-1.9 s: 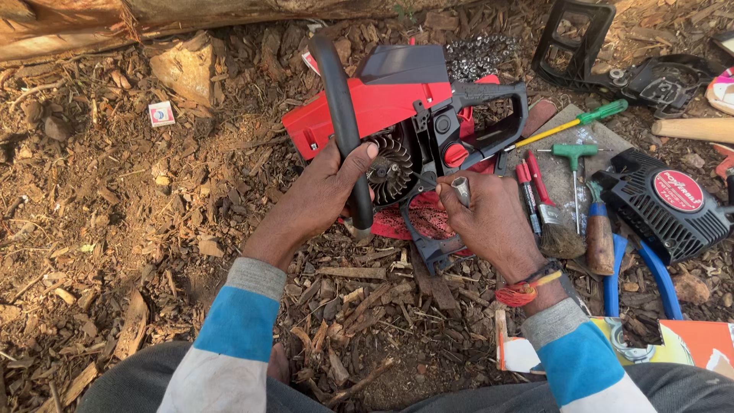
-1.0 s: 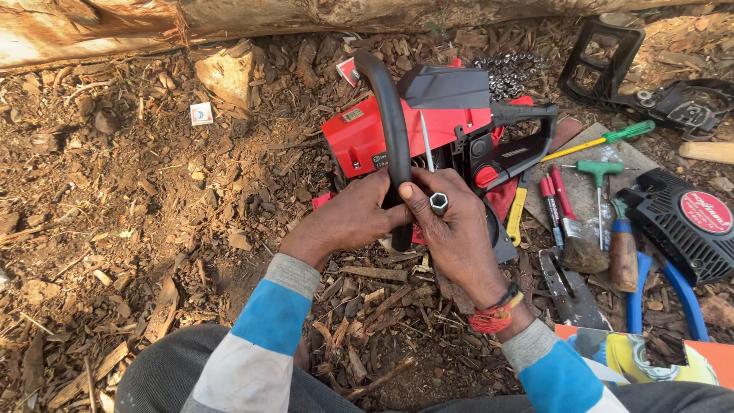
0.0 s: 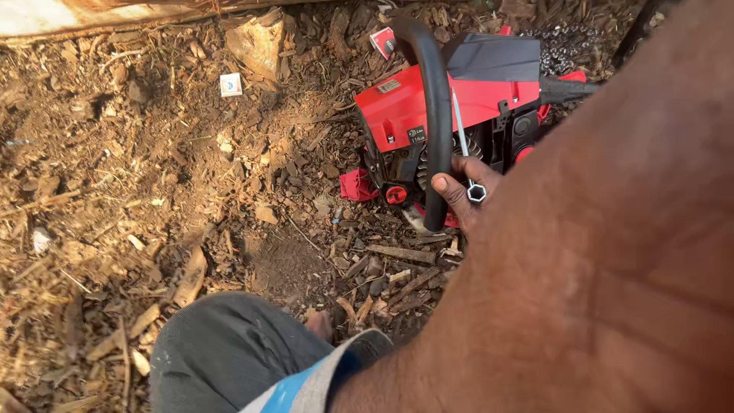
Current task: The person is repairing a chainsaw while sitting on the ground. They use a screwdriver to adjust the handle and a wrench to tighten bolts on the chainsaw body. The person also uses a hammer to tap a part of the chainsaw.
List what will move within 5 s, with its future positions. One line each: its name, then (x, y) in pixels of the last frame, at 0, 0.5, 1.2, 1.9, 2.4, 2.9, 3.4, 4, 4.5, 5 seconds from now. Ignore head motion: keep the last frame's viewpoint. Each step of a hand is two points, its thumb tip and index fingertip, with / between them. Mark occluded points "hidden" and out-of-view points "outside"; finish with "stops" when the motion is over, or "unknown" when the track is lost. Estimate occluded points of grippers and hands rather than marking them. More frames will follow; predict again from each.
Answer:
red and black chainsaw: (464, 124) (427, 121) (472, 93) (453, 105) (442, 114) (459, 108) (456, 103) (472, 85) (385, 139) (407, 102)
metal T-shaped socket wrench with screwdriver tip: (471, 178) (430, 139) (489, 178) (454, 215) (443, 185) (424, 178) (413, 179) (414, 147) (406, 137) (417, 154)
left hand: (681, 257)/(649, 161) outside (454, 81)/(449, 19) (448, 89)/(454, 32) (435, 77)/(450, 23) (437, 74)/(452, 24) (435, 71)/(451, 23) (440, 82)/(451, 33) (415, 55)/(440, 26) (426, 59)/(444, 20)
right hand: (435, 177)/(437, 167) (425, 165)/(440, 154) (463, 176)/(463, 151) (422, 204)/(419, 187) (405, 181)/(403, 170) (405, 188)/(403, 161) (419, 186)/(411, 167) (418, 161)/(410, 147) (409, 145)/(383, 144) (413, 167)/(387, 154)

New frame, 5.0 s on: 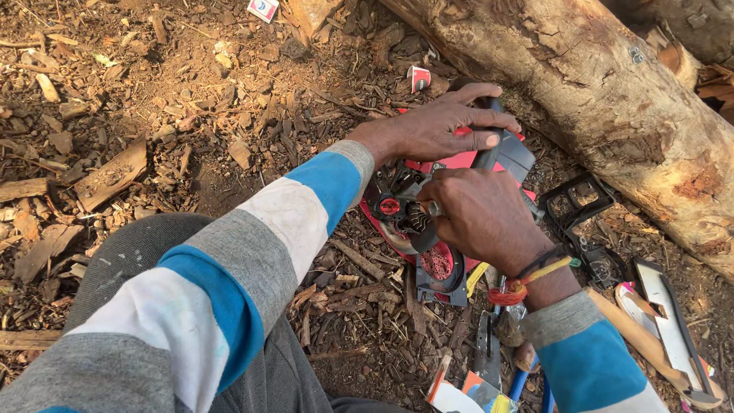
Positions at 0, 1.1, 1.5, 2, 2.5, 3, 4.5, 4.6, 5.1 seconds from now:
red and black chainsaw: (453, 166) (467, 189) (472, 187) (479, 189) (480, 184) (489, 181) (478, 175) (480, 169) (478, 167)
metal T-shaped socket wrench with screwdriver tip: (431, 208) (475, 260) (469, 263) (480, 275) (478, 285) (450, 303) stops
red-handled paintbrush: (513, 327) (513, 327) (513, 327) (513, 327) (513, 327) (558, 299) (510, 202) (503, 196) (470, 198)
left hand: (495, 150)/(512, 130) (488, 172)/(496, 130) (486, 175)/(500, 128) (481, 179)/(504, 125) (469, 168)/(498, 111) (483, 165)/(496, 112) (479, 153)/(490, 107) (481, 153)/(491, 110) (485, 129)/(492, 112)
right hand: (443, 222)/(425, 199) (444, 248)/(443, 245) (440, 254)/(439, 255) (452, 265)/(450, 265) (509, 281)/(491, 277) (542, 300)/(546, 306) (492, 198)/(495, 199) (488, 199)/(494, 203) (448, 191)/(453, 188)

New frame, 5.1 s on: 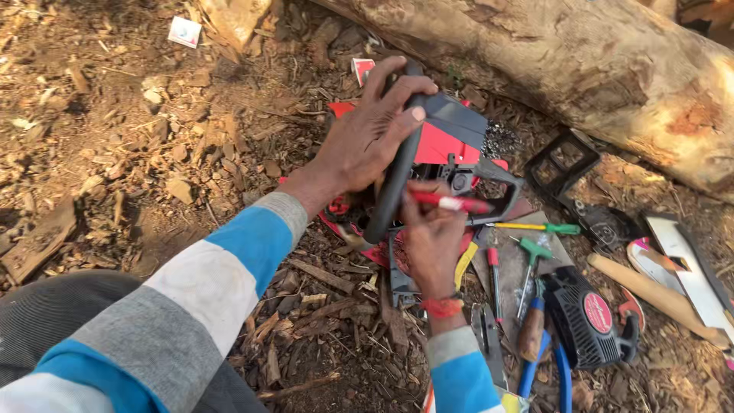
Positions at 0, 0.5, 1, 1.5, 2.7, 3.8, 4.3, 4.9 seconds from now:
red and black chainsaw: (422, 163) (420, 161) (411, 165) (404, 165) (405, 173) (406, 190) (426, 183) (427, 177)
red-handled paintbrush: (422, 198) (406, 204) (399, 206) (351, 191) (337, 226) (495, 276) (428, 248) (477, 204)
left hand: (419, 117)/(427, 93) (415, 119)/(430, 104) (425, 142)/(447, 115) (427, 145)/(447, 119) (432, 162)/(456, 129) (418, 193)/(430, 126) (427, 178)/(430, 132) (412, 169)/(414, 127)
right hand: (401, 190)/(406, 185) (397, 208)/(396, 200) (404, 199)/(410, 185) (349, 191)/(363, 213) (341, 214)/(352, 220) (499, 272)/(493, 257) (418, 236)/(419, 228) (460, 202)/(457, 196)

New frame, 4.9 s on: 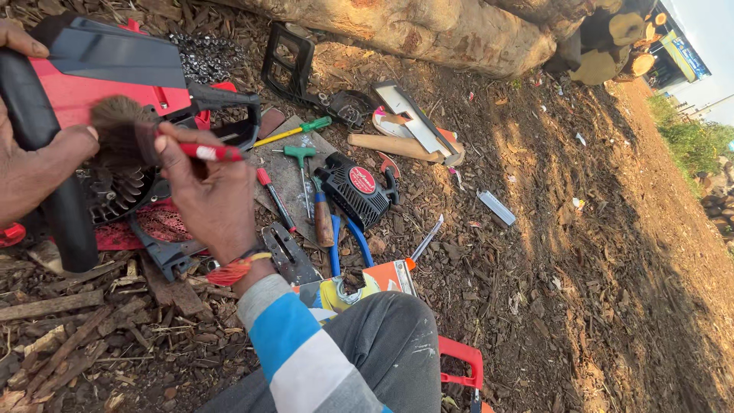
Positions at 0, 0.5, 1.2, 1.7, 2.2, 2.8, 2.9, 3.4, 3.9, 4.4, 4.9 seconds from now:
red and black chainsaw: (115, 132) (102, 122) (94, 113) (79, 123) (56, 116) (68, 121) (70, 116) (64, 119) (57, 116) (43, 122) (26, 116)
red-handled paintbrush: (166, 143) (189, 153) (184, 165) (182, 172) (148, 151) (133, 138) (106, 171) (118, 184) (89, 195) (84, 195) (132, 199)
left hand: (84, 129)/(39, 69) (68, 127)/(21, 37) (81, 108)/(1, 10) (76, 93)/outside (60, 75)/outside (53, 77)/outside (44, 72)/outside (56, 79)/outside (43, 73)/outside (40, 82)/outside (33, 87)/(10, 11)
right hand: (159, 149)/(157, 141) (185, 161)/(184, 149) (176, 154)/(181, 155) (172, 164)/(171, 168) (142, 150)/(140, 144) (126, 143)/(120, 139) (85, 163)/(80, 162) (107, 184)/(98, 177) (108, 194)/(96, 187) (83, 194)/(71, 191) (109, 207)/(116, 210)

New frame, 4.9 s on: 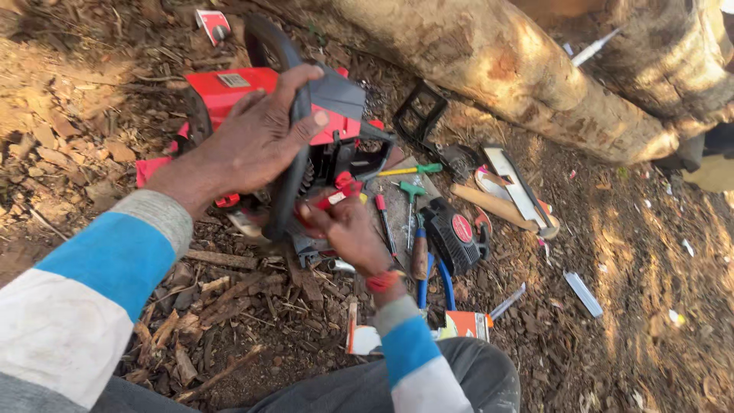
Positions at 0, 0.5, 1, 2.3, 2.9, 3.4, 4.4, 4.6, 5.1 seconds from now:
red and black chainsaw: (300, 140) (290, 161) (305, 167) (311, 151) (306, 176) (320, 194) (334, 205) (339, 211) (348, 210)
red-handled paintbrush: (319, 206) (202, 256) (207, 253) (267, 276) (378, 224) (398, 307) (362, 240) (375, 245) (374, 262)
left hand: (318, 125)/(315, 75) (315, 146)/(325, 87) (316, 158)/(330, 95) (302, 92)/(299, 87) (288, 101)/(297, 94) (334, 155)/(356, 141) (373, 202)/(377, 167) (371, 206)/(377, 168) (377, 212)/(380, 172)
right hand: (305, 208)/(305, 211) (203, 266)/(196, 248) (205, 279)/(202, 269) (239, 245)/(274, 245) (345, 224)/(359, 213) (412, 278)/(389, 270) (360, 245)/(363, 239) (371, 255)/(372, 247) (368, 260)/(370, 251)

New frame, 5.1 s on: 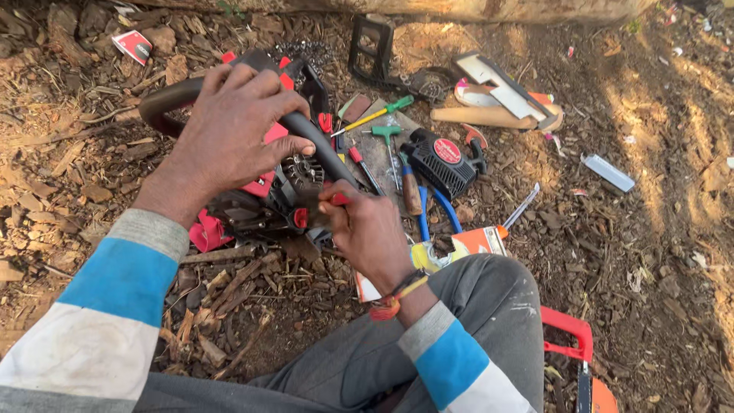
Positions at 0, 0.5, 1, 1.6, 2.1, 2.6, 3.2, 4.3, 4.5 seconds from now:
red and black chainsaw: (281, 166) (277, 170) (273, 169) (274, 169) (269, 171) (265, 175) (262, 175) (252, 175) (247, 172)
red-handled paintbrush: (327, 209) (329, 202) (325, 211) (341, 222) (342, 209) (332, 220) (337, 209) (336, 241) (436, 157)
left hand: (310, 158)/(300, 116) (309, 155)/(299, 113) (310, 158)/(299, 113) (309, 158)/(295, 116) (301, 155)/(288, 116) (295, 155)/(279, 115) (294, 154)/(275, 110) (286, 153)/(270, 111) (282, 152)/(253, 115)
right hand: (320, 209)/(318, 199) (308, 199)/(320, 193) (318, 208)/(323, 196) (327, 230)/(325, 222) (328, 224)/(325, 216) (325, 219)/(327, 214) (328, 223)/(331, 216) (331, 235)/(337, 231) (417, 165)/(417, 164)

